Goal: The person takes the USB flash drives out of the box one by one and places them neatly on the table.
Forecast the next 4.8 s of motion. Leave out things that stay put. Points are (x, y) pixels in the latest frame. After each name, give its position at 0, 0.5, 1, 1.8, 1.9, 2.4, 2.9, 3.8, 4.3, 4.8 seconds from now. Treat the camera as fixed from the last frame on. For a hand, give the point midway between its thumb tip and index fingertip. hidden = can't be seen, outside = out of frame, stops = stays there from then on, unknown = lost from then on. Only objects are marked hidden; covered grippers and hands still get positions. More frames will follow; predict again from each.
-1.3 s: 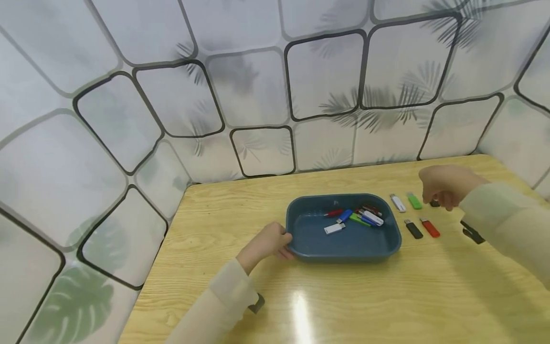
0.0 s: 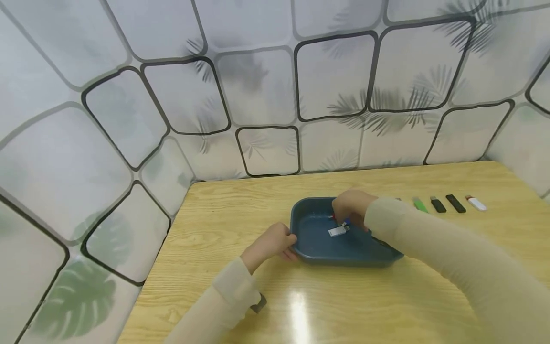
white USB flash drive: (338, 230) (338, 233) (350, 236) (353, 222) (356, 222) (394, 204) (447, 212) hidden hidden (457, 232)
right hand: (344, 221) (337, 231) (336, 226) (350, 222) (353, 220) (389, 205) (439, 210) unknown

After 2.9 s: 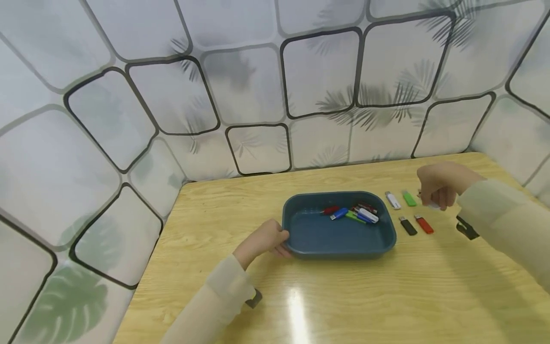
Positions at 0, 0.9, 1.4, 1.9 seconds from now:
white USB flash drive: (432, 204) hidden hidden (443, 223)

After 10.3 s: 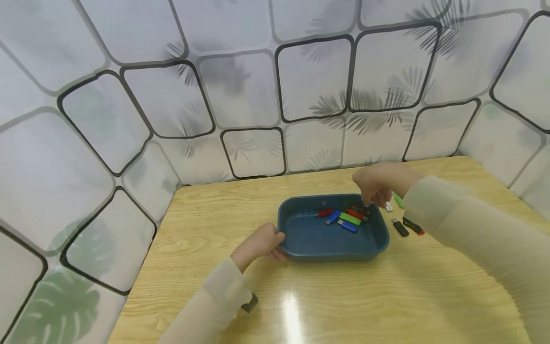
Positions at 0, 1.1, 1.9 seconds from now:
right hand: (367, 205) (339, 223) (344, 218)

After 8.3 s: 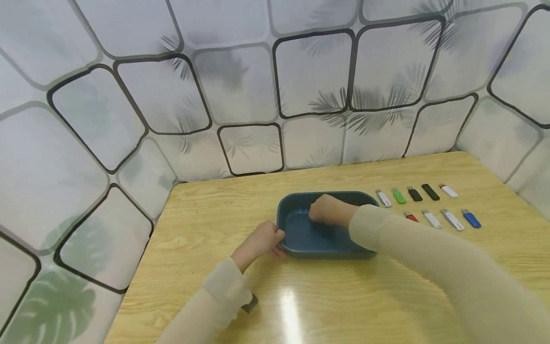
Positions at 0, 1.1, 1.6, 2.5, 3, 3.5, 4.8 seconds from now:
blue USB flash drive: hidden (350, 206) (397, 220) (421, 254) (419, 257) (416, 254) (415, 253)
right hand: (323, 218) (345, 203) (390, 214) (415, 249) (416, 250) (410, 243) (357, 202)

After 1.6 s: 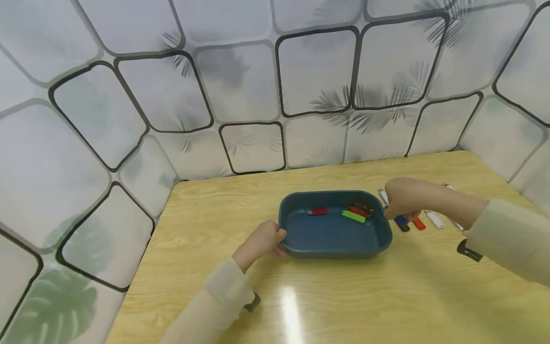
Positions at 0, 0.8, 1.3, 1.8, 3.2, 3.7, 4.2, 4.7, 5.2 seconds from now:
blue USB flash drive: (400, 221) (424, 254) (422, 257) (419, 254) (418, 253) hidden hidden hidden hidden
right hand: (394, 214) (417, 249) (419, 250) (413, 243) (360, 201) (326, 203) (317, 208) (312, 213) (313, 212)

